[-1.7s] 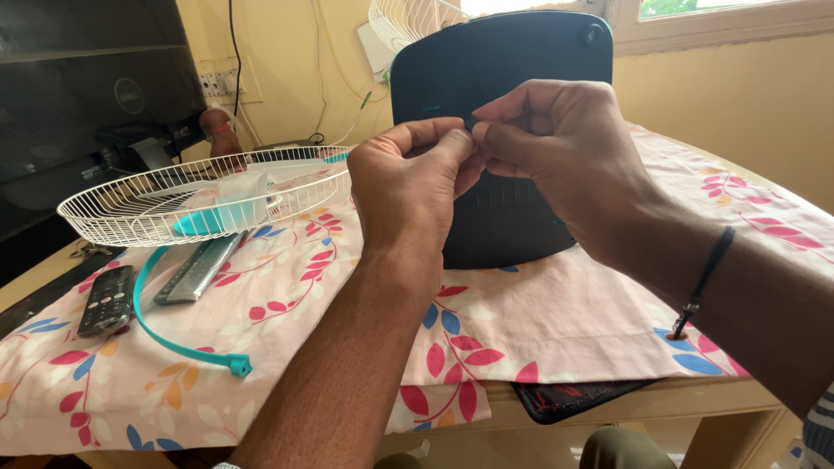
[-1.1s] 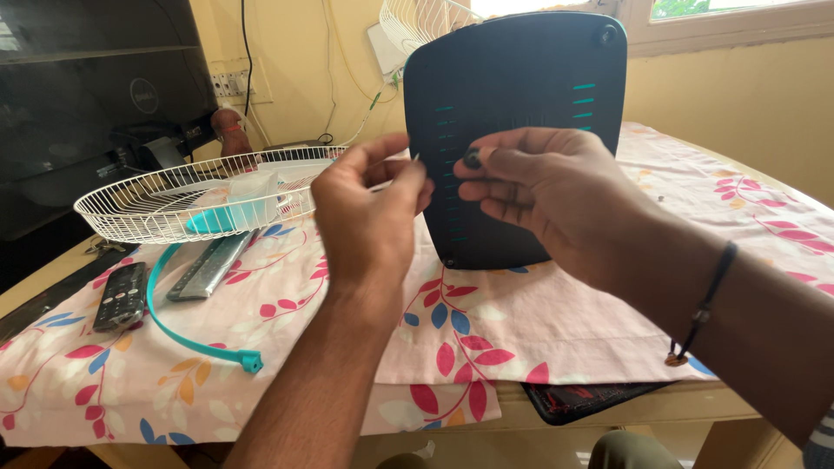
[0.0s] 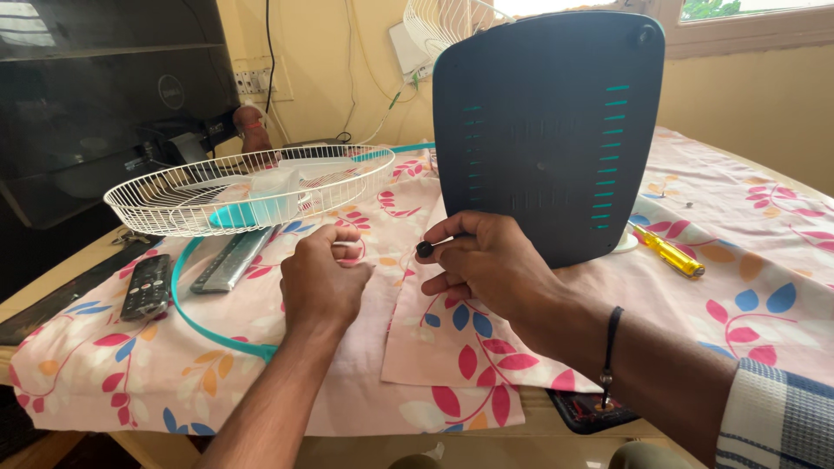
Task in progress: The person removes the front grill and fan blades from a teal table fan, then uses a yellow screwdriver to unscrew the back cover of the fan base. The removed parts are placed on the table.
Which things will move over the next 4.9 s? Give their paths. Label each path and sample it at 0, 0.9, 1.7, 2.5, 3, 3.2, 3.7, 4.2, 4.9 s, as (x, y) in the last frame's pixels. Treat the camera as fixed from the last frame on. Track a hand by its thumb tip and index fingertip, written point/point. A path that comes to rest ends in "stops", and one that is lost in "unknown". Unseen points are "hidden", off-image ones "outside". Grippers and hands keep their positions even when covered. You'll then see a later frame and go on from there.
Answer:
dark teal table fan base: (545, 141) (545, 141) (545, 141) (549, 151) (522, 154) (527, 157) (549, 166) (530, 161) (529, 165)
yellow screwdriver: (666, 250) (666, 250) hidden (659, 256) (664, 210) (677, 189) (758, 130) (759, 85) (745, 60)
small black rubber foot: (424, 249) (357, 257) hidden (388, 265) stops
left hand: (367, 266)/(356, 240) (350, 263)/(350, 245) (418, 207)/(406, 193) (493, 199)/(481, 204) (465, 199)/(451, 194) (467, 204)/(446, 191) (552, 75)/outside (574, 99)/(559, 17) (577, 69)/(544, 22)
right hand: (437, 250)/(432, 247) (440, 275)/(424, 272) (565, 258)/(561, 260) (655, 276)/(659, 251) (661, 207)/(668, 204) (676, 173)/(684, 183) (737, 143)/(735, 117) (723, 106)/(737, 77) (725, 69)/(729, 53)

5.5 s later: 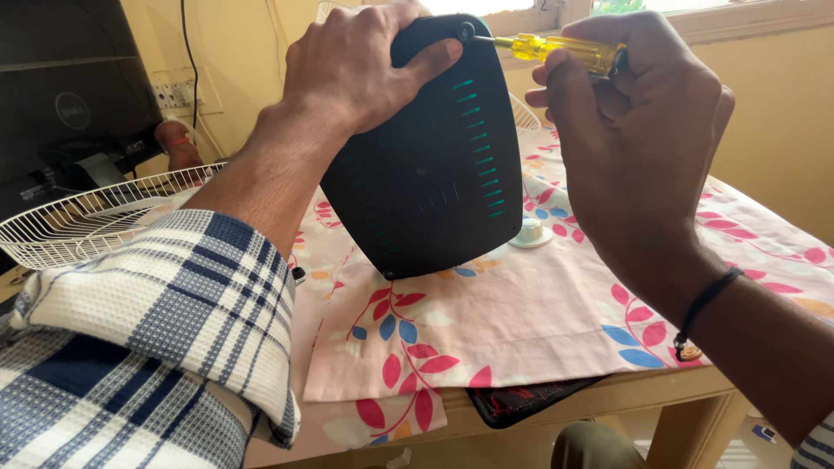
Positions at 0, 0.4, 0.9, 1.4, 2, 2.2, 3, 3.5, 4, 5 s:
yellow screwdriver: (553, 50) (554, 49) (552, 52) (541, 61) (558, 34) (560, 34) (528, 52) (494, 98) (519, 90) (540, 72)
left hand: (455, 60)/(414, 19) (460, 58)/(418, 17) (461, 60)/(417, 20) (466, 61)/(422, 19) (472, 60)/(433, 24) (473, 62)/(435, 21) (471, 68)/(438, 22) (482, 70)/(439, 20) stops
right hand: (558, 50)/(565, 43) (563, 54)/(568, 47) (555, 61)/(565, 50) (534, 72)/(546, 56) (551, 29)/(560, 35) (556, 10)/(565, 48) (504, 58)/(530, 61) (517, 144)/(463, 105) (486, 90)/(496, 92) (524, 80)/(552, 62)

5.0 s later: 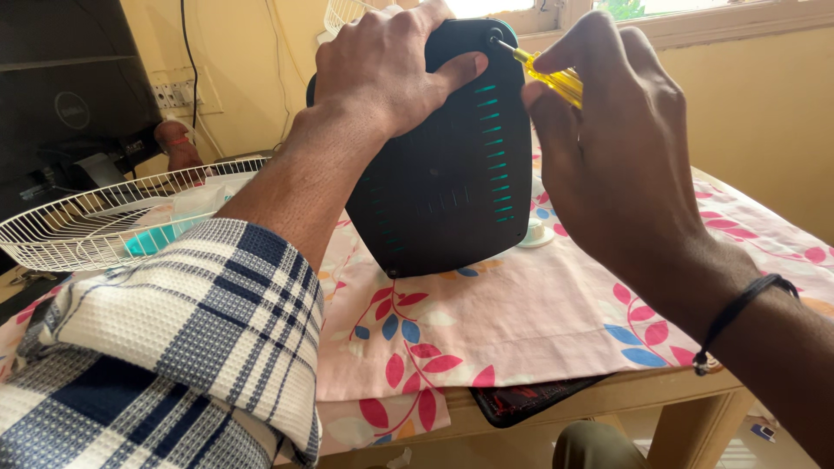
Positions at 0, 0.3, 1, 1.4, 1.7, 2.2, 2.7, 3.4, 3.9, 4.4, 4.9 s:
right hand: (529, 82)/(557, 64) (539, 81)/(564, 67) (554, 84)/(539, 83) (531, 81)/(573, 37) (537, 81)/(561, 59) (547, 87)/(524, 62) (544, 81)/(565, 51) (531, 76)/(565, 48) (539, 63)/(555, 64) (546, 84)/(571, 58) (518, 56)/(529, 31)

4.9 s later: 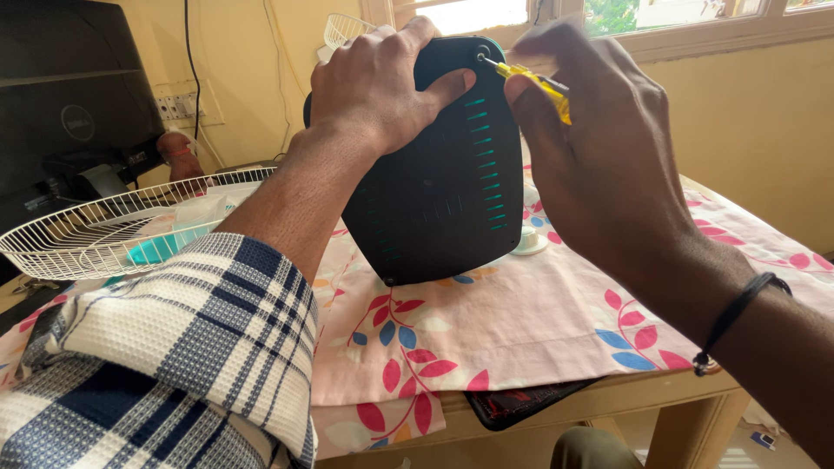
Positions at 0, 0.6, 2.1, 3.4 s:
right hand: (505, 73)/(515, 49) (508, 98)/(523, 72) (517, 106)/(536, 72) (532, 107)/(525, 77)

